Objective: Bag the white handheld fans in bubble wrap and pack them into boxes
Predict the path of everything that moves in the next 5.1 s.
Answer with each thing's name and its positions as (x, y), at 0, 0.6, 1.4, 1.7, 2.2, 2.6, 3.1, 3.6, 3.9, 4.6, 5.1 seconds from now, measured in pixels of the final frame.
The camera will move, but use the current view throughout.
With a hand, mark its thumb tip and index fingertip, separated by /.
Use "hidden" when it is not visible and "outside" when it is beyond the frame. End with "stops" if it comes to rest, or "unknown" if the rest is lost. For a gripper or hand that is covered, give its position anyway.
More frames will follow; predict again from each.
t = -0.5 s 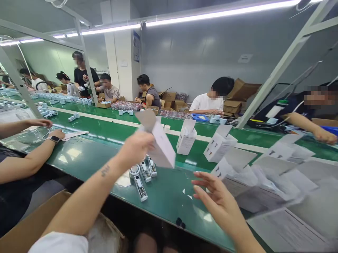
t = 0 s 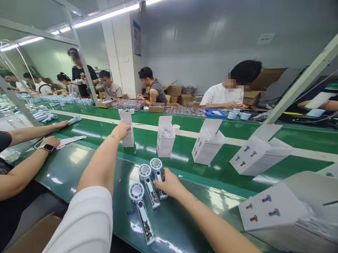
white product box: (127, 131) (124, 143) stops
white handheld fan: (158, 174) outside outside outside hidden hidden hidden outside outside outside outside
white handheld fan: (141, 209) (141, 209) (141, 209) (141, 209) (141, 209) (141, 209) (141, 209) (141, 209) (141, 209) (137, 202) (141, 238)
left hand: (126, 132)/(129, 132) (60, 243)/(62, 240) outside outside outside outside outside outside outside outside/(138, 236) outside
right hand: (155, 183)/(159, 173) (193, 239)/(182, 226) outside outside outside unknown

